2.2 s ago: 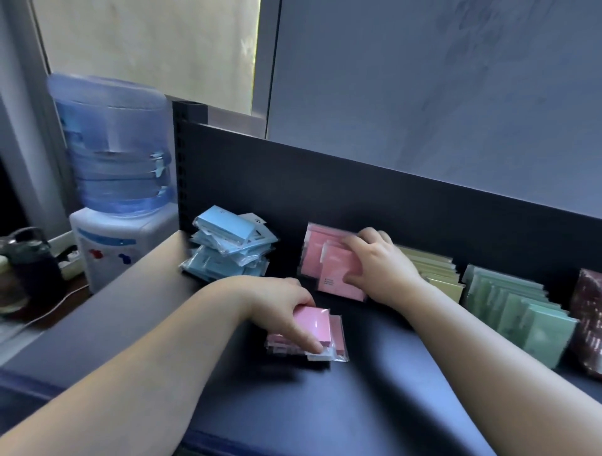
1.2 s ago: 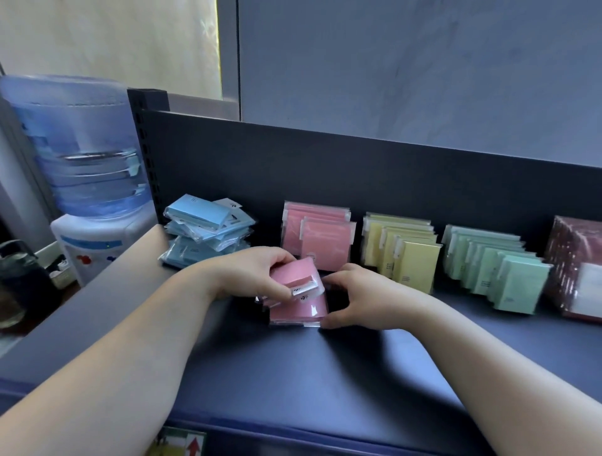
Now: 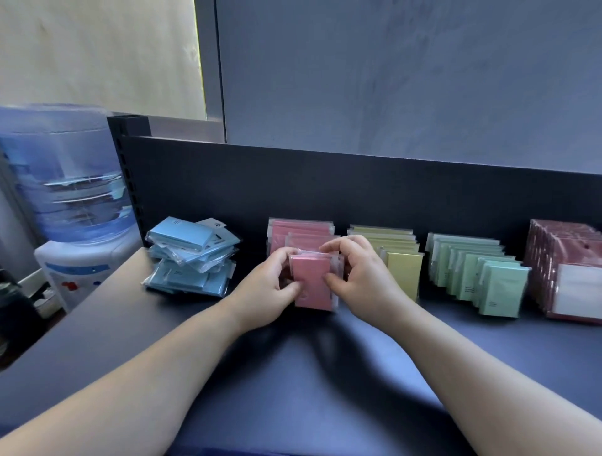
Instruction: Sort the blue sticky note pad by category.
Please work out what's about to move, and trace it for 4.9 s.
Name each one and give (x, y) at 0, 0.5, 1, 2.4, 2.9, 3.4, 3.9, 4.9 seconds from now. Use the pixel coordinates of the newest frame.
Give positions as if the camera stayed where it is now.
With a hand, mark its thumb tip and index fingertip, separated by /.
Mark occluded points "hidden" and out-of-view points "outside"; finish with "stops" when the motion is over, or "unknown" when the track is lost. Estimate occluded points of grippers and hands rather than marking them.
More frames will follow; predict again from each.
bunch of small pink sticky note pads: (313, 280) (313, 273) (316, 266) (314, 266) (317, 261) (323, 256) stops
pair of small blue sticky note pads: (181, 233) (181, 233) (181, 233) (181, 233) (181, 233) (181, 233) (188, 234) (245, 309)
left hand: (304, 283)/(307, 254) (300, 275)/(295, 250) (288, 252)/(270, 224) (284, 261)/(273, 242) (304, 271)/(296, 254) (208, 236)/(216, 222) (155, 234)/(170, 233) (182, 264)/(191, 249)
right hand: (324, 274)/(318, 251) (323, 272)/(338, 235) (312, 283)/(334, 241) (316, 282)/(327, 247) (322, 280)/(335, 248) (283, 282)/(271, 247) (180, 236)/(199, 208) (213, 308)/(220, 274)

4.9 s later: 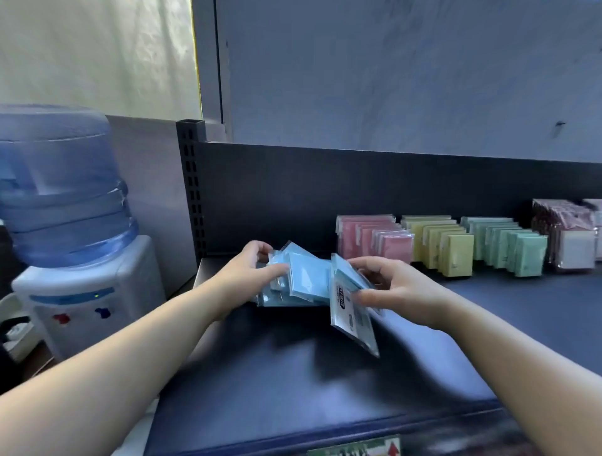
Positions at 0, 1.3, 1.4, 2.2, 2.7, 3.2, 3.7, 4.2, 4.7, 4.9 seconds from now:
bunch of large blue sticky note pads: (287, 287) (358, 283) (368, 289) (382, 298) (404, 278) (383, 304) (393, 301) (363, 284) (359, 291) (356, 296)
square blue sticky note pack: (309, 276) (367, 309) (368, 322) (355, 370) stops
pair of small blue sticky note pads: (352, 301) (462, 314) (501, 310) (466, 305) stops
left hand: (291, 266)/(277, 252) (382, 326)/(361, 296) (383, 337)/(361, 309) (309, 281)/(301, 261) (329, 295)/(325, 265) (326, 298)/(301, 239) (324, 302)/(311, 258) (331, 306)/(314, 266) (325, 286)/(309, 261) (310, 273)/(304, 255)
right hand: (352, 300)/(339, 270) (416, 348)/(409, 326) (421, 326)/(420, 321) (383, 285)/(381, 266) (415, 260)/(403, 250) (350, 284)/(324, 252) (363, 282)/(356, 258) (374, 262)/(372, 260) (374, 281)/(389, 295) (371, 281)/(390, 290)

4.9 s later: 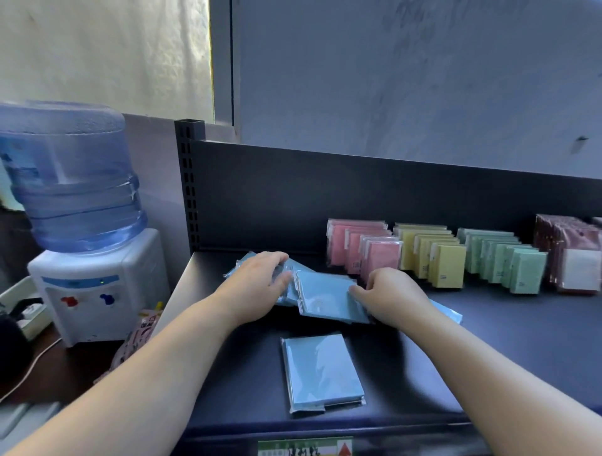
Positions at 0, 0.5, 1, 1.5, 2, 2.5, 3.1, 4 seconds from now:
bunch of large blue sticky note pads: (329, 296) (314, 298) (309, 297) (297, 301) (322, 299) (335, 271) (330, 269) (260, 263)
square blue sticky note pad: hidden hidden hidden hidden (232, 297) (230, 358) stops
left hand: (290, 271)/(288, 254) (285, 261)/(284, 242) (278, 249)/(270, 218) (274, 266)/(284, 271) (222, 256)/(229, 268) (248, 265)/(231, 279) (264, 279)/(257, 259) (260, 254)/(237, 232)
right hand: (353, 285)/(371, 295) (311, 307)/(323, 269) (305, 312)/(306, 261) (304, 298)/(292, 245) (336, 293)/(324, 275) (346, 274)/(340, 261) (342, 270)/(338, 259) (268, 261)/(269, 246)

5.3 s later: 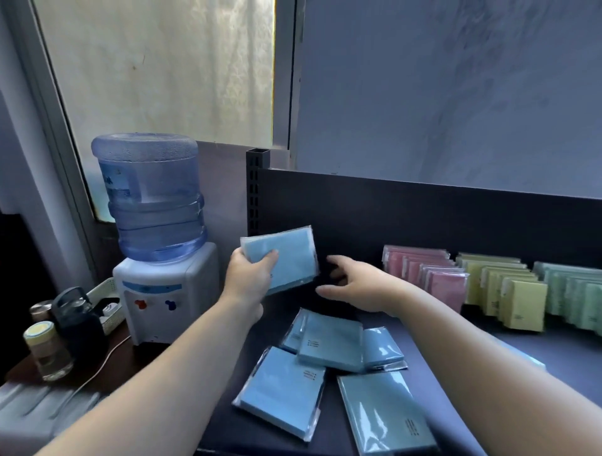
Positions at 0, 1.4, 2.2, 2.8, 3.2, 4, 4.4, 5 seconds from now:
bunch of large blue sticky note pads: (281, 260) (329, 263) (326, 256) stops
square blue sticky note pad: (281, 391) (281, 391) (281, 391) (285, 389) (299, 383) (333, 337) (343, 296) (370, 303)
square blue sticky note pad: (331, 341) (331, 341) (364, 311) (359, 318) (360, 326) (360, 333) (358, 321) (360, 312)
small blue sticky note pad: (295, 331) (295, 331) (312, 332) (319, 334) stops
left hand: (276, 249)/(265, 248) (301, 271)/(300, 255) (306, 321)/(291, 323) (312, 387)/(262, 354) (310, 413)/(268, 373) (342, 305)/(318, 268) (325, 313)/(338, 298) (357, 313)/(361, 289)
right hand: (315, 289)/(324, 257) (347, 275)/(367, 250) (368, 327)/(371, 277) (378, 312)/(366, 297) (368, 305)/(371, 303) (371, 314)/(375, 314) (371, 298)/(373, 291) (374, 313)/(387, 295)

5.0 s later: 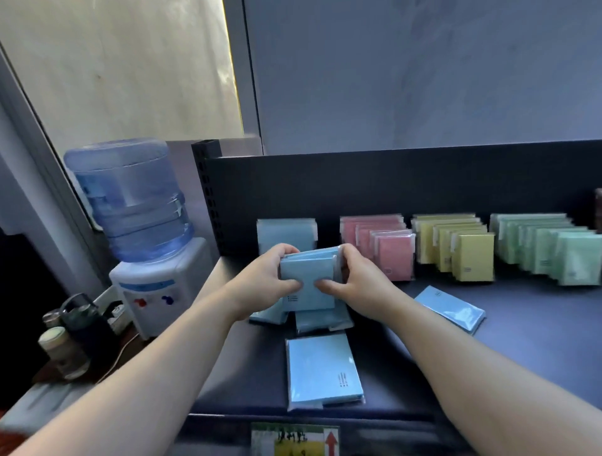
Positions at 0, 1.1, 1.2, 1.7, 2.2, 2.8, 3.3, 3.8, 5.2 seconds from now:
square blue sticky note pad: (312, 273) (295, 245) (294, 246) (293, 237) stops
square blue sticky note pad: (308, 282) (298, 250) (296, 250) (295, 241) stops
square blue sticky note pack: (324, 369) (324, 369) (324, 369) (322, 370) (322, 329) (294, 250) (292, 253) (291, 245) (291, 245)
small blue sticky note pad: (270, 313) (270, 313) (270, 313) (270, 313) (270, 313) (270, 313) (270, 313) (269, 303) (298, 285)
small blue sticky note pad: (324, 320) (324, 320) (324, 320) (324, 320) (324, 320) (324, 320) (324, 320) (326, 312) (313, 278)
left hand: (301, 283)/(304, 260) (280, 257)/(270, 246) (279, 256)/(267, 245) (304, 297)/(300, 291) (308, 319)/(293, 329) (278, 244)/(279, 242) (278, 253)/(268, 243) (283, 296)/(262, 289) (300, 275)/(301, 263)
right hand: (315, 280)/(327, 263) (310, 255)/(324, 227) (312, 257)/(319, 235) (317, 369)/(312, 333) (324, 317)/(333, 320) (318, 250)/(316, 249) (312, 257)/(318, 252) (316, 323)/(323, 291) (390, 273)/(386, 276)

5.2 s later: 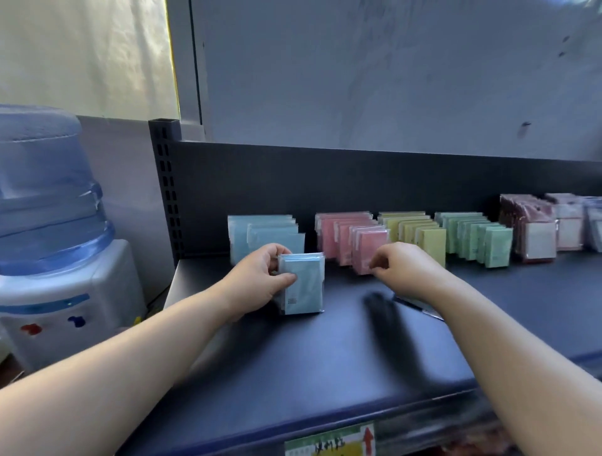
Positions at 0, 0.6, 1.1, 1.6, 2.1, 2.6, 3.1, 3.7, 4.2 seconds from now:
small blue sticky note pad: (302, 284) (295, 279) (283, 268) (280, 263) (284, 259) stops
small blue sticky note pad: (305, 276) (295, 271) (284, 260) (277, 256) (281, 251) stops
pair of small blue sticky note pads: (419, 305) (352, 312) (319, 312) (290, 270) (291, 264) (287, 259) (288, 259) (285, 259) (291, 260)
left hand: (294, 274)/(295, 261) (287, 269)/(287, 255) (281, 260)/(278, 250) (268, 272)/(284, 248) (267, 262)/(270, 238) (255, 263)/(252, 248) (250, 262)/(228, 234) (253, 261)/(231, 229) (277, 278)/(259, 252)
right hand: (377, 266)/(372, 269) (345, 308)/(355, 278) (322, 308)/(308, 293) (293, 279)/(285, 230) (294, 282)/(301, 247) (289, 278)/(293, 236) (282, 278)/(286, 240) (285, 281)/(287, 248) (293, 289)/(292, 258)

